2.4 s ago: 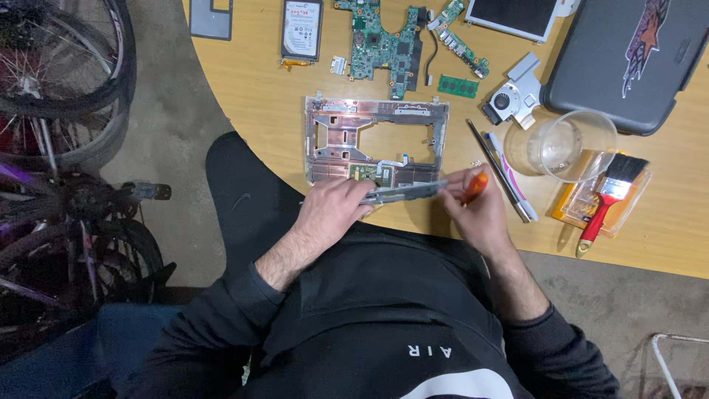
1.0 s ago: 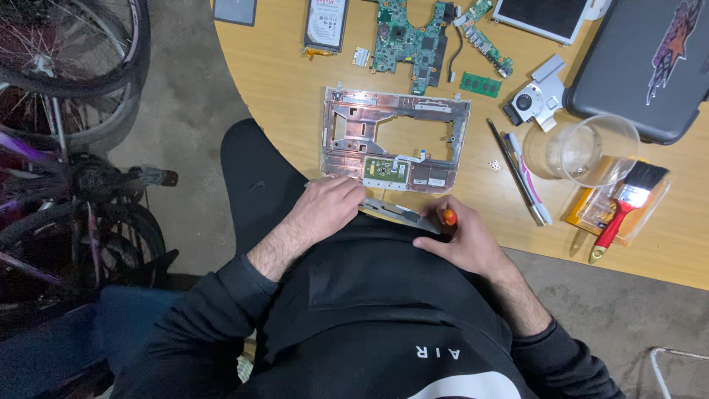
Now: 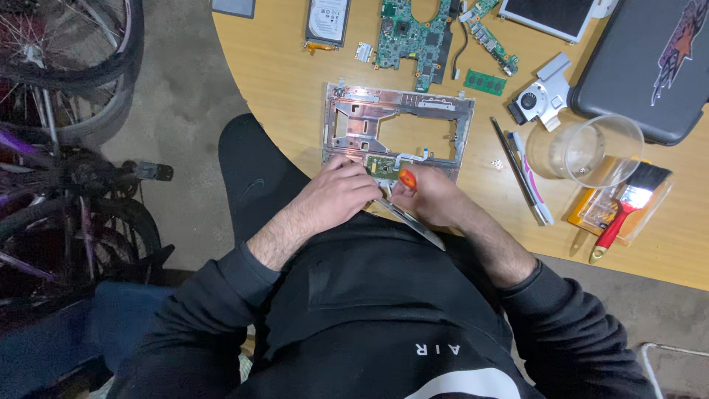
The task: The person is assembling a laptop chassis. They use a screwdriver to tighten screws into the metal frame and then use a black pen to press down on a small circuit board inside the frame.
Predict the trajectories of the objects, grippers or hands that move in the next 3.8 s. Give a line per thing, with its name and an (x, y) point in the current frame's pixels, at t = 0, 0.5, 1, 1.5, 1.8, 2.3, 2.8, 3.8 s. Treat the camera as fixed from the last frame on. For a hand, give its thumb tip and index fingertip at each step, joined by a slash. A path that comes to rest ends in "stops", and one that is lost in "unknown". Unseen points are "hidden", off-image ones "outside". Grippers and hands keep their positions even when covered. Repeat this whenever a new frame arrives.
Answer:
gray metal bracket plate: (390, 207) (382, 205) (381, 204) (384, 204) (382, 200) (382, 197) stops
orange-handled screwdriver: (405, 180) (436, 191) (440, 220) (464, 200) (468, 174) (445, 156) (429, 160) (432, 155)
left hand: (374, 196)/(376, 196) (373, 202)/(367, 203) (368, 214)/(362, 201) (374, 212)/(384, 176) (369, 205)/(380, 173) (384, 183)/(384, 169) (383, 155)/(386, 155) (386, 154)/(387, 153)
right hand: (393, 204)/(407, 195) (420, 207)/(426, 195) (429, 234)/(442, 217) (446, 200)/(448, 206) (455, 166)/(449, 175) (423, 157)/(438, 151) (410, 155)/(426, 153) (414, 148)/(429, 149)

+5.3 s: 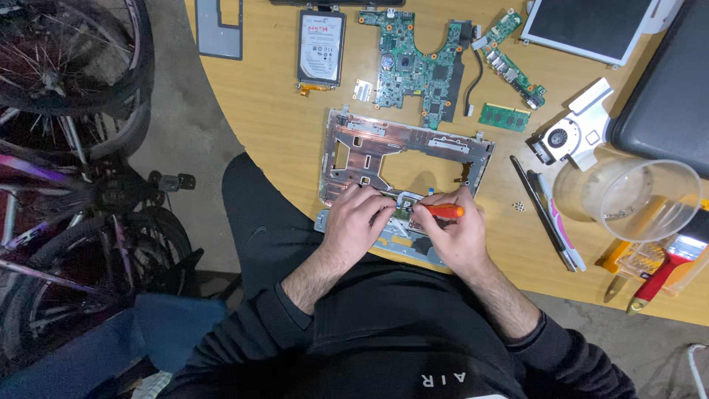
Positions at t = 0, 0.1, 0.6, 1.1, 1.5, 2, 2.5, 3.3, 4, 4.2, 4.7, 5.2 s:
white ribbon cable with blue ends: (413, 195) (413, 195) (413, 195) (413, 195) (413, 195) (413, 195) (413, 195) (413, 195) (424, 180) stops
left hand: (391, 206)/(392, 205) (391, 206)/(392, 205) (390, 208)/(391, 204) (401, 201)/(404, 194) (400, 201)/(405, 197) (384, 214)/(388, 213) (383, 220)/(391, 220) (387, 215)/(391, 210) (415, 182)/(402, 187) (413, 175)/(401, 180) (380, 224)/(396, 211) (383, 218)/(391, 212)

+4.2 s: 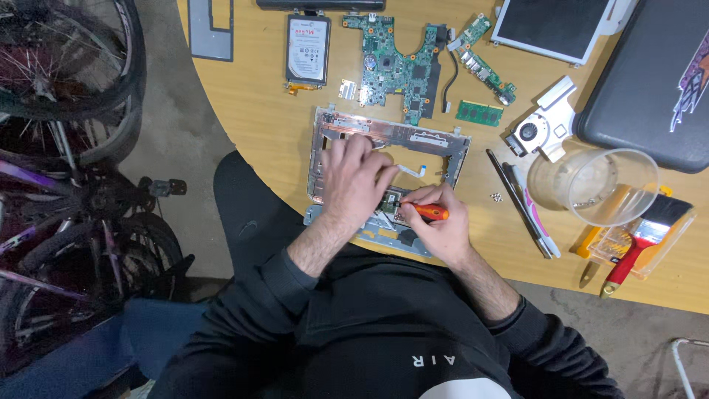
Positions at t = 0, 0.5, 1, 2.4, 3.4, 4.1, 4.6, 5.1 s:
orange-handled screwdriver: (427, 209) (425, 205) (421, 206) (481, 209) stops
thin black pen-like brush: (513, 198) (513, 198) (513, 198) (511, 190) (428, 145) (428, 154) (419, 150) (419, 151)
left hand: (395, 166)/(385, 171) (366, 214)/(381, 200) (368, 208)/(376, 202) (373, 219)/(380, 206) (370, 217)/(378, 205) (370, 215)/(380, 202) stops
right hand: (405, 203)/(421, 204) (402, 202)/(418, 203) (401, 204)/(415, 204) (528, 235)/(539, 232) (392, 184)/(396, 169) (390, 182)/(392, 171) (388, 184)/(386, 177) (388, 184)/(387, 177)

